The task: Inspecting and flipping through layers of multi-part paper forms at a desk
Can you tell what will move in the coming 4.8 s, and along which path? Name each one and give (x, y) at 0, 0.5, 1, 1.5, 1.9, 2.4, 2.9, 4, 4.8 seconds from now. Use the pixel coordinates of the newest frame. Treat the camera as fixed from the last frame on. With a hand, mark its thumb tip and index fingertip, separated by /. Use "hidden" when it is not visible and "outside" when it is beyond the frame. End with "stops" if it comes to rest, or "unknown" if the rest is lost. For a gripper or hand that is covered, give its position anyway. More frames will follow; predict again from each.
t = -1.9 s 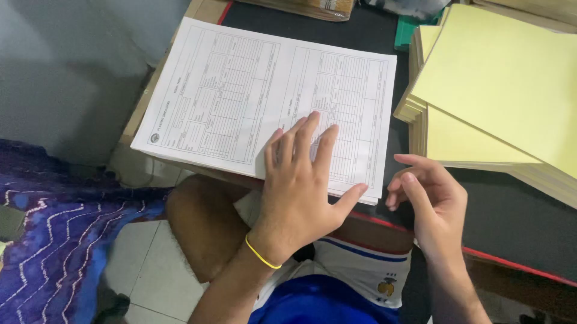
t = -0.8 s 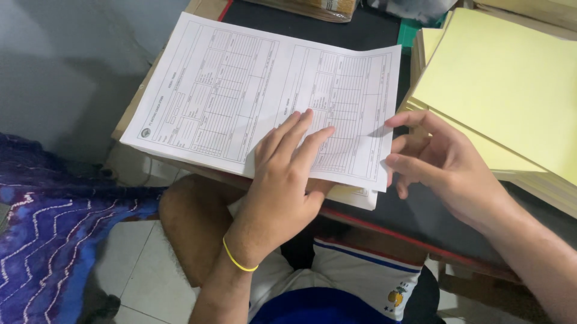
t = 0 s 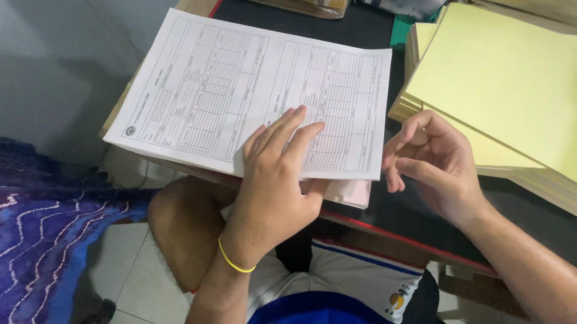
left hand: (309, 184)/(322, 128) (286, 182)/(334, 141) (310, 188)/(328, 130) (310, 159)/(326, 128) (354, 196)/(325, 119) (292, 177)/(326, 127) (310, 166)/(340, 134) (296, 142)/(297, 149) (294, 143)/(268, 142)
right hand: (396, 164)/(404, 144) (370, 169)/(386, 144) (382, 156)/(401, 138) (379, 163)/(398, 138) (384, 175)/(390, 138) (383, 157)/(395, 139) (376, 153)/(390, 135) (374, 135)/(363, 107) (369, 125)/(358, 130)

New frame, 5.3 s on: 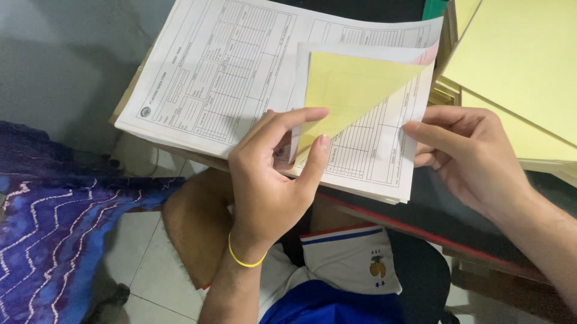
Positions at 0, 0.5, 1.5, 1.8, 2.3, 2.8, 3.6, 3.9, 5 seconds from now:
left hand: (321, 135)/(326, 118) (315, 158)/(334, 109) (309, 168)/(329, 92) (328, 179)/(348, 104) (328, 173)/(334, 93) (302, 140)/(331, 107) (313, 164)/(326, 91) (340, 178)/(338, 99) (369, 181)/(360, 124)
right hand: (411, 129)/(396, 125) (427, 122)/(423, 89) (410, 131)/(425, 114) (421, 135)/(440, 108) (421, 145)/(439, 103) (427, 152)/(438, 103) (420, 155)/(437, 105) (394, 147)/(426, 108) (413, 141)/(432, 104)

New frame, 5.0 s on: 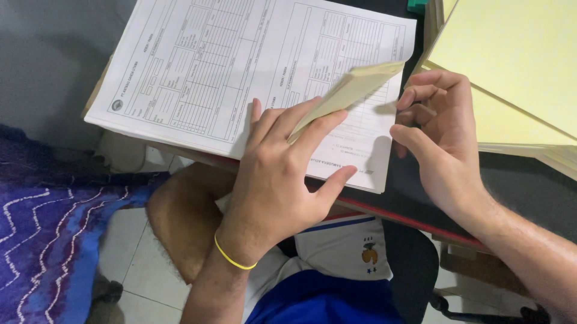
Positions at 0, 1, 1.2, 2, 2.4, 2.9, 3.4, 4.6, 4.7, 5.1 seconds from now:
left hand: (354, 172)/(343, 113) (276, 159)/(311, 86) (293, 150)/(309, 81) (294, 155)/(329, 90) (283, 130)/(346, 103) (292, 142)/(332, 140) (340, 167)/(340, 106) (284, 159)/(334, 95) (282, 155)/(328, 91) (309, 155)/(330, 96)
right hand: (398, 129)/(418, 90) (399, 137)/(414, 91) (400, 130)/(419, 91) (408, 122)/(425, 87) (401, 123)/(417, 91) (399, 122)/(414, 91) (406, 121)/(421, 88) (413, 118)/(430, 87) (408, 119)/(425, 86) (419, 123)/(433, 86)

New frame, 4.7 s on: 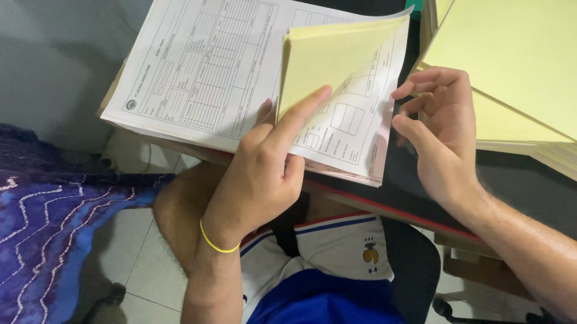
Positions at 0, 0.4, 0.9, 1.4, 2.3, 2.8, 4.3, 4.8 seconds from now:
left hand: (284, 152)/(325, 91) (309, 152)/(328, 96) (357, 193)/(325, 93) (324, 152)/(349, 119) (312, 165)/(324, 94) (283, 155)/(314, 86) (304, 164)/(328, 95) (318, 166)/(328, 94)
right hand: (402, 118)/(417, 87) (412, 121)/(425, 87) (375, 127)/(400, 92) (398, 121)/(414, 101) (402, 140)/(413, 109) (407, 127)/(422, 94) (409, 137)/(421, 90) (377, 170)/(388, 92)

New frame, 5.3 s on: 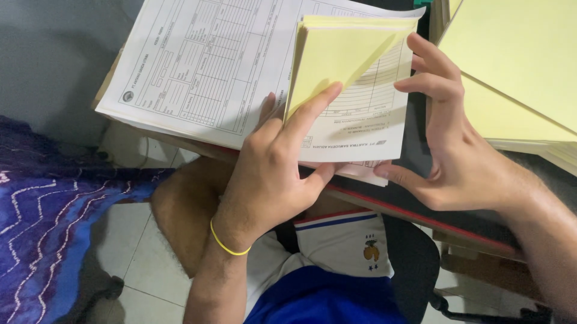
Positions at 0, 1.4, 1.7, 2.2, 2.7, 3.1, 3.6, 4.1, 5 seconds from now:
bunch of white, pink and yellow paper forms: (270, 59) (268, 60) (267, 60) (267, 60) (265, 60) (277, 61) (327, 156) (432, 215) outside
left hand: (335, 160)/(335, 88) (333, 165)/(338, 95) (320, 160)/(336, 93) (307, 133)/(335, 89) (331, 149)/(327, 82) (318, 126)/(307, 61) (400, 281)/(419, 247) (310, 250)/(290, 258) (526, 217)/(471, 149)
right hand: (378, 161)/(399, 87) (372, 157)/(418, 67) (371, 160)/(409, 65) (372, 173)/(427, 53) (375, 125)/(435, 63) (425, 106)/(454, 42) (451, 145)/(429, 121) (571, 232)/(562, 199) outside

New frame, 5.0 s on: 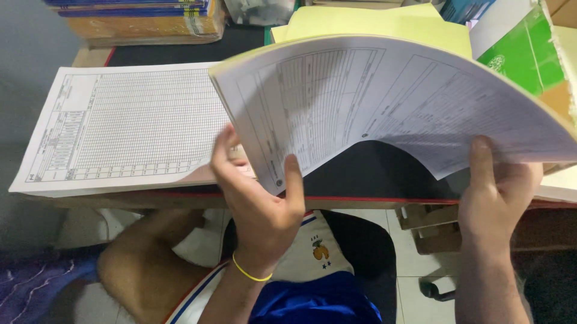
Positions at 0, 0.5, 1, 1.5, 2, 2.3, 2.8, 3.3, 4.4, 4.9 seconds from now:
bunch of white, pink and yellow paper forms: (374, 103) (421, 112) (493, 18) (444, 40) (431, 41) (434, 46) (420, 45) (425, 56) (419, 259) (435, 262)
left hand: (291, 160)/(226, 128) (393, 97)/(428, 91) outside (353, 46)/(306, 33) (347, 66)/(317, 39) (331, 65)/(320, 41) (325, 86)/(320, 55) (327, 89)/(326, 64) (304, 311)/outside (312, 258)/(318, 228)
right hand: (482, 142)/(500, 132) (517, 122)/(520, 105) outside (505, 68)/(529, 40) (481, 68)/(477, 60) (500, 72)/(513, 49) (473, 86)/(472, 69) (475, 88)/(475, 61) (449, 205)/(431, 175) unknown

